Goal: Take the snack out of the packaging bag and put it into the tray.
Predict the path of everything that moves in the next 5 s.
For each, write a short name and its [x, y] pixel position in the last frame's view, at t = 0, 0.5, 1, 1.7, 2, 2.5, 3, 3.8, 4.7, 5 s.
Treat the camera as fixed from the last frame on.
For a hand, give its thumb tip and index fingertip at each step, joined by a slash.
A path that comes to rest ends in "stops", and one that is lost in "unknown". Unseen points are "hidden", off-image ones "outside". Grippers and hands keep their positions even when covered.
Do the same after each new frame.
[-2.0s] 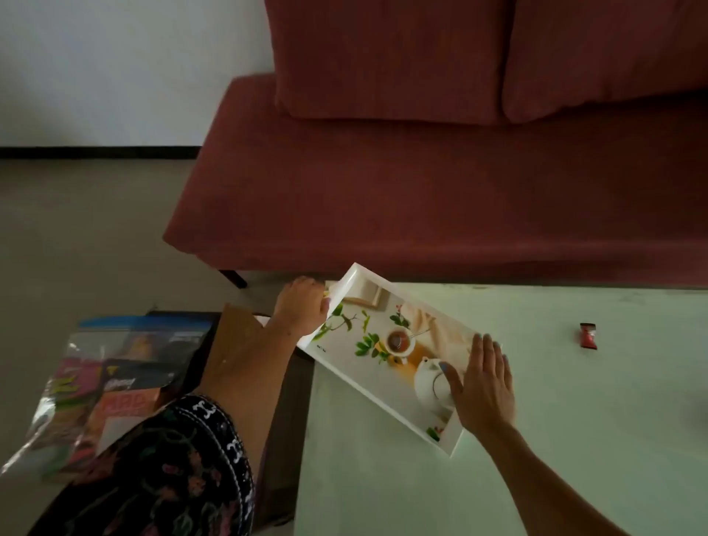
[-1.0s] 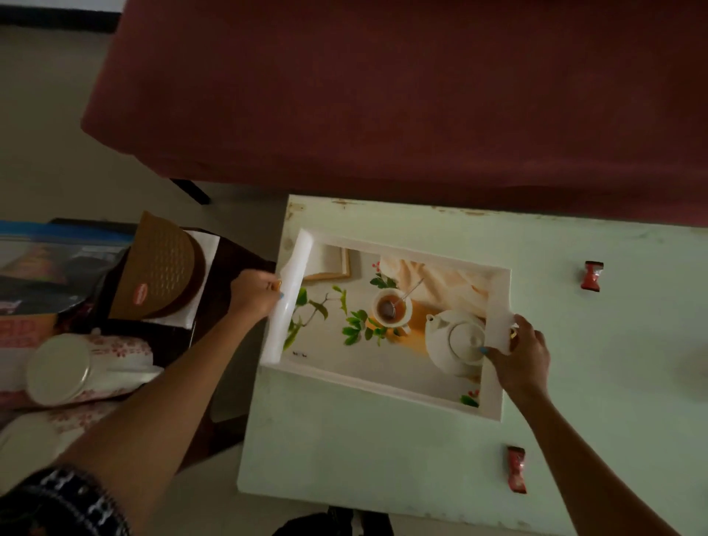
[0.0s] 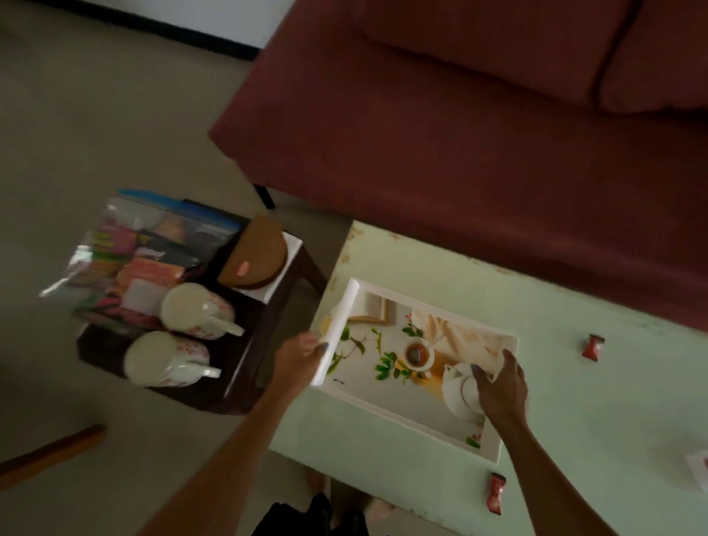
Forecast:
clear zip bag with blue seal: [138, 260] [138, 260] [169, 266] [146, 249] [147, 158] [316, 315] [378, 331] [378, 362] [410, 387] [414, 416]
small orange and magenta snack packet: hidden hidden hidden hidden hidden hidden hidden hidden [437, 444] [438, 412]
pink Tedhe Medhe snack packet: [108, 249] [108, 249] [103, 249] [63, 221] hidden hidden hidden hidden [386, 379] [404, 405]
green snack packet: hidden [26, 327] [33, 297] hidden hidden hidden hidden hidden hidden hidden
black and orange Mad Angles packet: [149, 274] [149, 274] [156, 275] [94, 252] [82, 180] [293, 369] hidden hidden [391, 460] [378, 503]
left hand: [324, 347]/[321, 345] [121, 385]/[130, 372] [72, 298]/[83, 323] [54, 288]/[63, 298] outside [256, 202]/[241, 201] [390, 324]/[390, 330] [376, 354]/[358, 361] [383, 396]/[388, 363] [413, 422]/[422, 377]
right hand: [475, 366]/[506, 352] [286, 267]/[317, 249] [166, 223]/[212, 226] [94, 193]/[99, 193] [44, 122]/[39, 120] [257, 325]/[269, 304] [388, 305]/[386, 331] [422, 366]/[428, 372] [457, 371]/[460, 389] [421, 388]/[450, 384]

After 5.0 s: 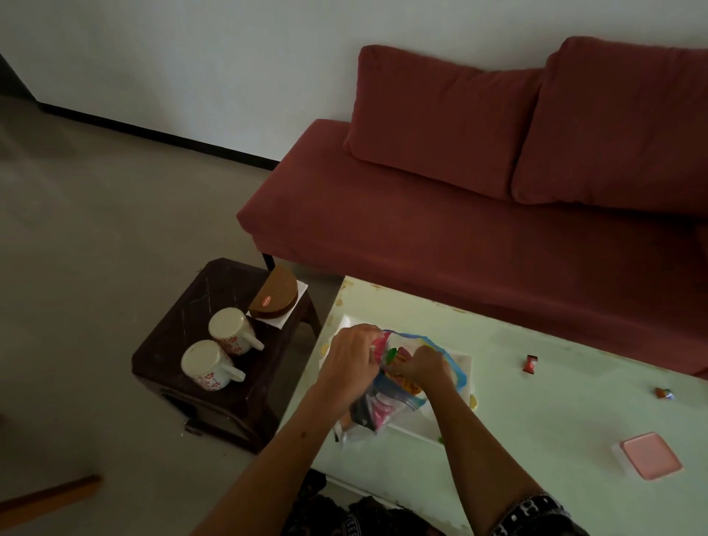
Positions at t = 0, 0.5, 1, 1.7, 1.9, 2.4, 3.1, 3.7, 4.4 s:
clear zip bag with blue seal: [389, 385] [386, 380] [397, 353] [407, 346] [409, 345] [427, 371] [404, 345] [403, 337] [419, 366]
small orange and magenta snack packet: [403, 370] [400, 365] [482, 335] [464, 365] [475, 357] stops
pink Tedhe Medhe snack packet: [378, 348] [372, 347] [369, 336] [376, 333] [380, 334] [395, 350] [513, 308] [449, 369] [447, 359]
green snack packet: hidden hidden [388, 352] [395, 349] [400, 347] [409, 381] [395, 342] [385, 337] [403, 368]
black and orange Mad Angles packet: [365, 411] hidden hidden hidden hidden hidden [383, 381] [378, 370] hidden
left hand: [382, 345]/[386, 325] [381, 345]/[375, 341] [363, 330]/[367, 322] [365, 327]/[371, 312] [370, 325]/[376, 310] [403, 348]/[402, 328] [363, 330]/[366, 312] [359, 324]/[362, 307] [391, 344]/[397, 329]
right hand: [393, 363]/[413, 365] [398, 351]/[416, 353] [498, 338]/[500, 346] [483, 357]/[489, 362] [454, 323]/[453, 329] [385, 350]/[391, 358] [528, 310]/[528, 310] [451, 363]/[457, 373] [391, 368]/[410, 376]

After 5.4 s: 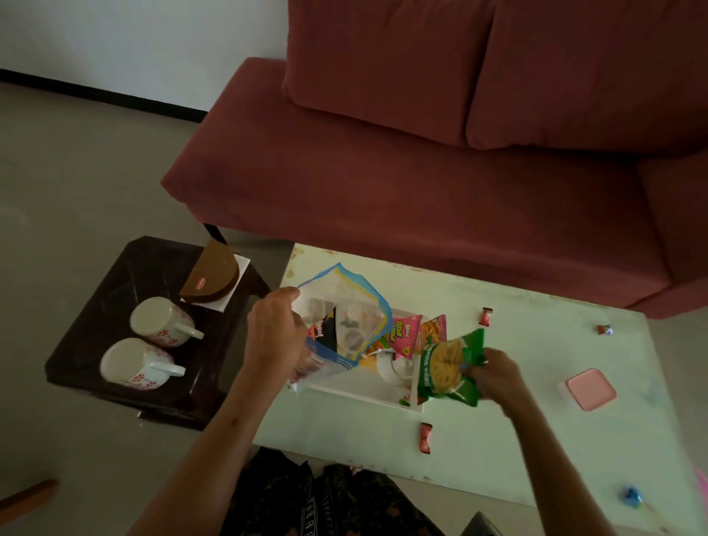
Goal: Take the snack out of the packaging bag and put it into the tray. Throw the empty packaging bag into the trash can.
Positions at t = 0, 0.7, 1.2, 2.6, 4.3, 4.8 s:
clear zip bag with blue seal: [341, 320] [345, 318] [357, 328] [297, 320] [353, 408] outside
green snack packet: [450, 368] [425, 378] [435, 385] stops
black and orange Mad Angles packet: [321, 334] [326, 339] [337, 346] [395, 366] [390, 374] [390, 374]
left hand: [289, 310]/[294, 286] [294, 312]/[298, 291] [308, 317]/[314, 296] [243, 318]/[244, 292] [291, 440]/[310, 409] unknown
right hand: [463, 369]/[464, 363] [434, 379]/[437, 379] [456, 329]/[462, 324] [427, 361]/[429, 360] unknown

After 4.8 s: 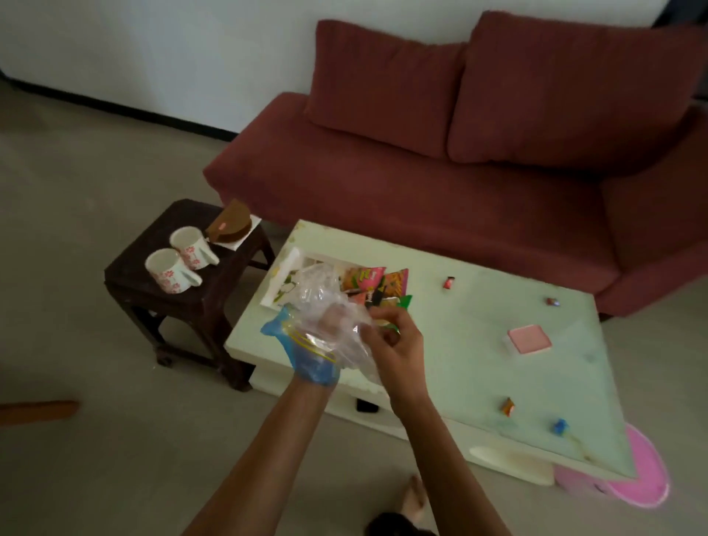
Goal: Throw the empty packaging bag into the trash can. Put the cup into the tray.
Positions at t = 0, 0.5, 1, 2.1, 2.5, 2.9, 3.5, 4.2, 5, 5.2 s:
clear zip bag with blue seal: [319, 326] [584, 393] outside [631, 438] [611, 443] [650, 432] hidden hidden hidden hidden
right hand: [360, 319]/[364, 317] [603, 412]/[588, 376] outside [645, 447]/[641, 438] [619, 449]/[614, 427] [664, 425]/[666, 420] [650, 285]/[636, 279] [404, 271]/[399, 266] [210, 234]/[214, 220] [190, 234]/[193, 214]

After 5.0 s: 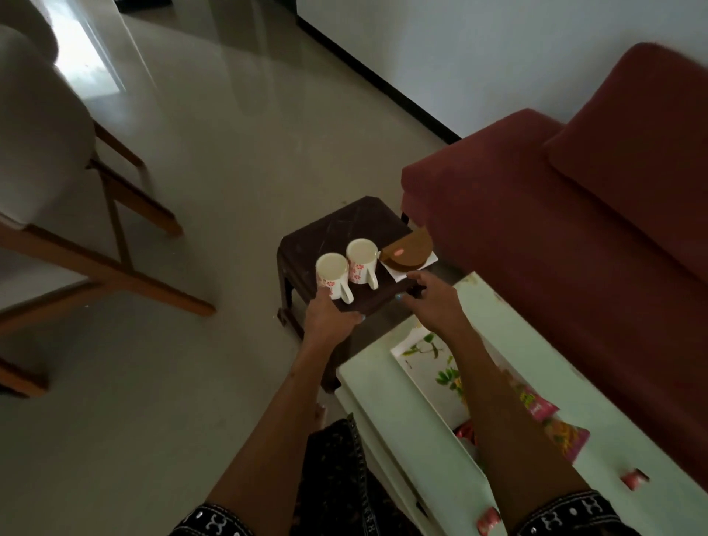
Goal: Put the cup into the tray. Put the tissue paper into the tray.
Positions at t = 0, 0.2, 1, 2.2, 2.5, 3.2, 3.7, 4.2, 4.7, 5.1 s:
white mug with red floral print: [333, 275] [333, 275] [338, 274] [451, 370] [461, 378] [458, 387] stops
white mug with red floral print: [363, 261] [363, 261] [356, 260] [481, 349] [476, 358] [472, 364] [475, 361] [480, 365] stops
left hand: [363, 315]/[331, 290] [351, 284]/[326, 256] [342, 282]/[339, 250] [456, 383]/[451, 346] [467, 390]/[463, 354] [463, 397]/[460, 360] [458, 397]/[445, 348] [397, 298]/[389, 280] [385, 260]/[384, 245] [390, 253]/[390, 233]
right hand: [396, 296]/[406, 276] [374, 272]/[385, 247] [349, 268]/[351, 241] [480, 369]/[482, 328] [477, 377]/[478, 340] [475, 381]/[477, 345] [477, 377]/[485, 337] [428, 295]/[437, 296] [407, 255]/[411, 259] [393, 243]/[396, 242]

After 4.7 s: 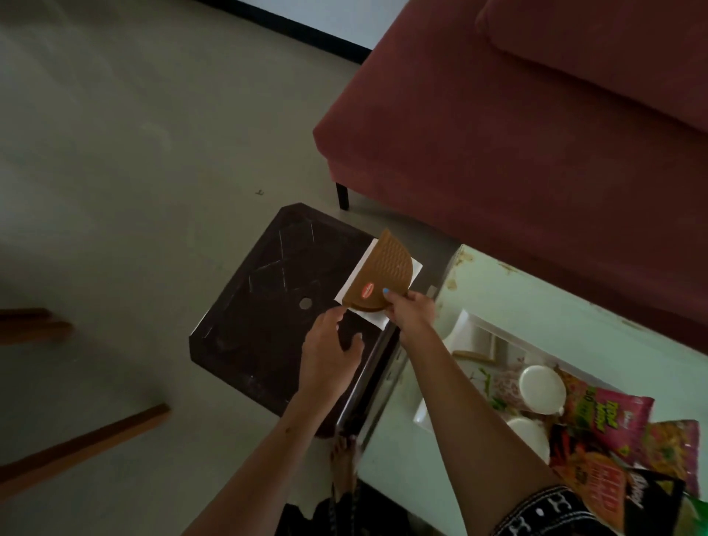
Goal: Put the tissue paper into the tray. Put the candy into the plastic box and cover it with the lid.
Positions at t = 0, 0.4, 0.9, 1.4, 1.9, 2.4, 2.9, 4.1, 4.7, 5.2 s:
brown semicircular napkin holder: [379, 274] [367, 279] [412, 318] [474, 378] [468, 383] stops
white folded tissue paper: [379, 290] [379, 290] [379, 290] [379, 290] [379, 290] [379, 290] [381, 280] [475, 389] [468, 393] [467, 396]
left hand: [358, 331]/[346, 304] [361, 315]/[346, 280] [399, 343]/[395, 323] [472, 401]/[468, 395] [466, 411]/[461, 408] [403, 339]/[404, 331] [364, 290]/[348, 273] [461, 416]/[466, 408] [450, 424]/[450, 413] [436, 431]/[434, 427]
right hand: [382, 290]/[391, 293] [358, 295]/[362, 296] [420, 329]/[431, 326] [484, 405]/[481, 404] [476, 409]/[466, 413] [458, 366]/[466, 357] [383, 301]/[392, 310] [480, 434]/[481, 410] [461, 441]/[461, 424] [492, 479]/[486, 477]

